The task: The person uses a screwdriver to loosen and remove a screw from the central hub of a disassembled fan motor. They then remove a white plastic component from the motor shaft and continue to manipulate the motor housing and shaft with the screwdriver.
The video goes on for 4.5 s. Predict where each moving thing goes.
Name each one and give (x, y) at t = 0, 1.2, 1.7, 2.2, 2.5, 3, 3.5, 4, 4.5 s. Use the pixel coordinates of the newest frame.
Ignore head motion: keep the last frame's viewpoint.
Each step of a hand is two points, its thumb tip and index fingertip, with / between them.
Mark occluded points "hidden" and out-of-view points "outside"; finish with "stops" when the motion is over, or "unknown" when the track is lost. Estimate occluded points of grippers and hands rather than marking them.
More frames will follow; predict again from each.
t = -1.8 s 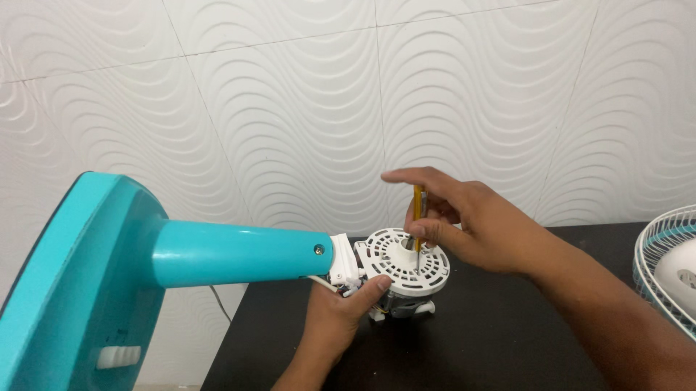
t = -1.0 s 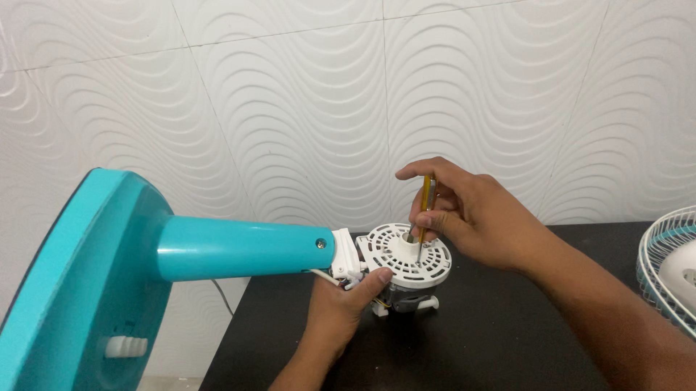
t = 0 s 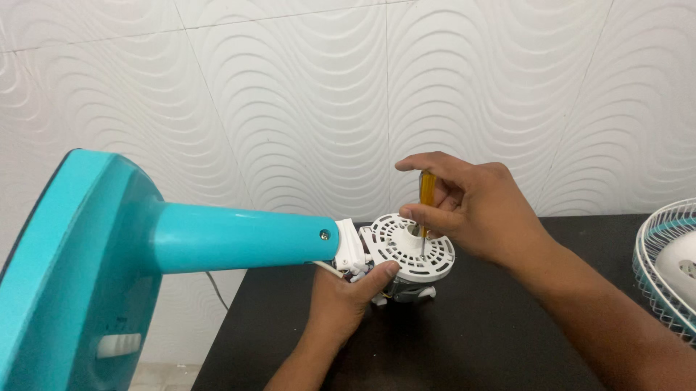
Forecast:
teal table fan body with white motor housing: (217, 238) (250, 231) (239, 234) (243, 232) (238, 232) (233, 231) (214, 231) (214, 240) (211, 238)
yellow screwdriver: (425, 207) outside outside (679, 351) (689, 362) (681, 355) (649, 345) (434, 206) (435, 223)
left hand: (394, 266)/(385, 241) (372, 259)/(369, 240) (370, 267)/(366, 240) (372, 267)/(368, 238) (370, 267)/(367, 238) (368, 265)/(365, 239) (367, 269)/(363, 239) (356, 288)/(361, 239) (352, 280)/(359, 233)
right hand: (400, 216)/(400, 168) (691, 385)/outside (663, 352)/(677, 373) (666, 350)/(674, 361) (667, 358)/(674, 350) (665, 355)/(666, 338) (620, 332)/(626, 328) (388, 207)/(399, 192) (381, 257)/(383, 243)

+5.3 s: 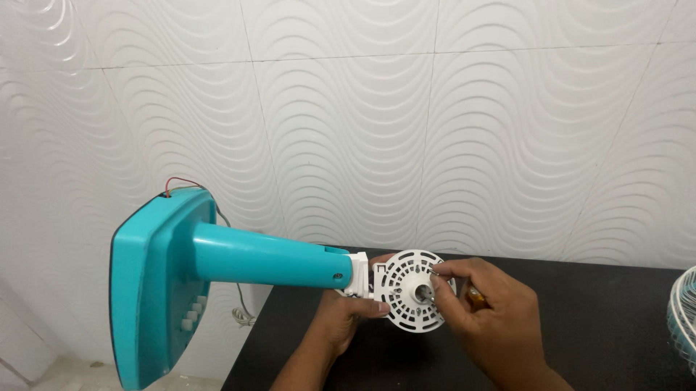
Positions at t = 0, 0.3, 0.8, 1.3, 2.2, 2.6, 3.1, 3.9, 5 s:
right hand: (437, 282)/(441, 270) (411, 307)/(415, 294) (412, 309)/(412, 291) (409, 306)/(408, 290) (408, 304)/(411, 290) (405, 305)/(407, 284) (409, 301)/(410, 286) stops

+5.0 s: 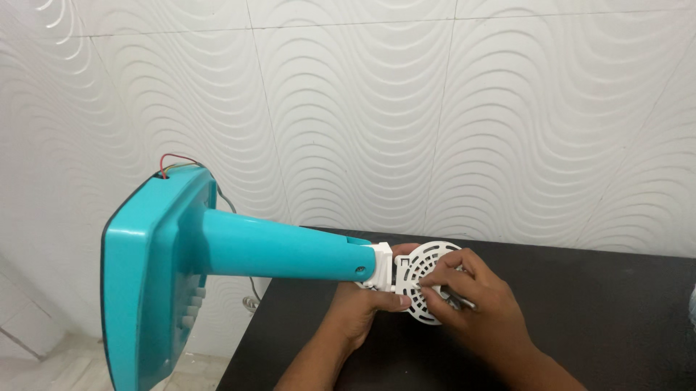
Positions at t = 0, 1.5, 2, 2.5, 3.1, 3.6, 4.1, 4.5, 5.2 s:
teal table fan body with white motor housing: (272, 250) (268, 250) (265, 250) (260, 248) stops
yellow screwdriver: hidden hidden hidden (501, 265) (452, 281) (450, 274) (446, 280) (449, 277) (442, 286)
small metal screw: (419, 286) (418, 287) (419, 284) (411, 276) stops
right hand: (423, 295)/(427, 282) (421, 296)/(431, 285) (424, 298)/(426, 281) (487, 286)/(477, 228) (455, 289)/(477, 246) (445, 278)/(458, 243) (448, 284)/(456, 254) (453, 279)/(456, 261) (447, 289)/(447, 279)

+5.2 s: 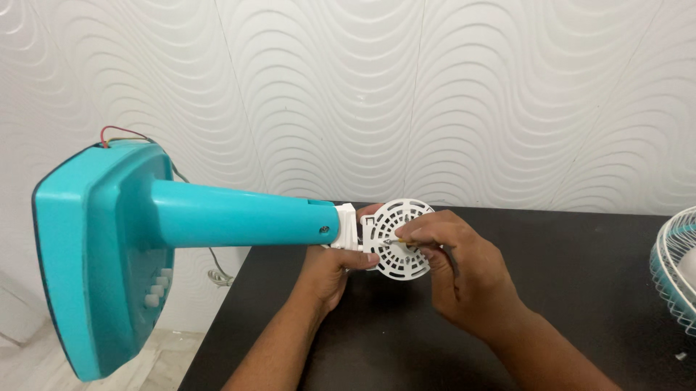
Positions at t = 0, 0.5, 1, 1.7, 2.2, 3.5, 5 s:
yellow screwdriver: (413, 241) (412, 249) (415, 242) (426, 225) (422, 231) (431, 236) (419, 249)
left hand: (376, 263)/(378, 210) (375, 265)/(380, 211) (383, 251)/(381, 209) (384, 242)/(377, 210) stops
right hand: (418, 245)/(417, 233) (404, 254)/(406, 236) (399, 254)/(415, 230) (424, 238)/(432, 203) (417, 250)/(425, 217) (424, 247)/(443, 235) (418, 265)/(426, 239)

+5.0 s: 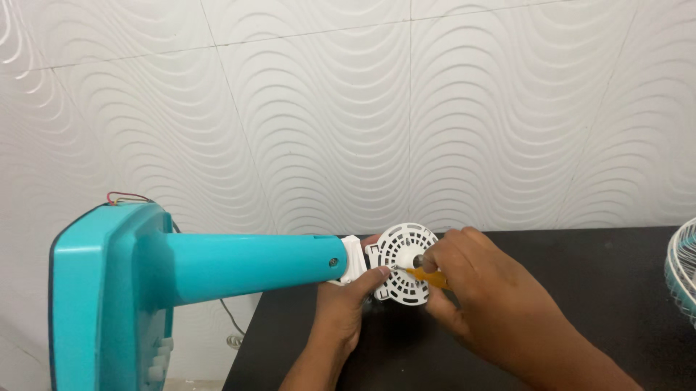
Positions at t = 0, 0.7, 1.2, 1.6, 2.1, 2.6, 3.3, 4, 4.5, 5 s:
teal table fan body with white motor housing: (237, 265) (237, 264) (239, 267) (238, 270) (238, 266) (238, 273) (241, 267) (240, 274) (236, 280) (234, 277)
yellow screwdriver: (427, 277) (428, 264) (425, 270) (426, 268) (427, 265) (421, 274) (426, 276) (428, 281) (409, 279) (409, 289)
left hand: (389, 271)/(383, 239) (389, 269)/(383, 238) (388, 274)/(383, 244) (386, 275)/(382, 246) (385, 274)/(382, 243) (387, 273)/(383, 241) (387, 274)/(384, 247) (387, 277)/(379, 245) (385, 277)/(374, 235) (377, 282)/(373, 235)
right hand: (428, 293)/(433, 266) (443, 274)/(445, 262) (435, 261)/(448, 273) (431, 277)/(443, 256) (422, 272)/(436, 254) (422, 287)/(432, 273) (425, 292)/(423, 269) (420, 295)/(430, 279) (418, 299)/(419, 277) (412, 300)/(419, 296)

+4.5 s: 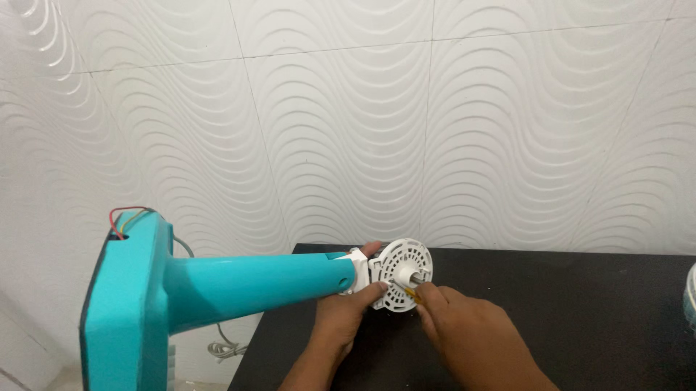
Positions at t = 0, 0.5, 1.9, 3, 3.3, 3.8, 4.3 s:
teal table fan body with white motor housing: (241, 286) (240, 282) (249, 283) (235, 278) (236, 262) (274, 256) (272, 260)
yellow screwdriver: (412, 294) (411, 303) (410, 293) (422, 295) (537, 350) (552, 358) (552, 358)
left hand: (388, 291)/(379, 247) (380, 295)/(378, 247) (381, 296)/(376, 242) (377, 297)/(376, 245) (370, 300)/(383, 246) (374, 299)/(381, 254) (379, 299)/(375, 259)
right hand: (420, 315)/(423, 292) (414, 315)/(421, 311) (420, 302)/(410, 312) (435, 305)/(446, 322) (544, 361)/(543, 351) (643, 380)/(663, 362) (648, 370)/(689, 354)

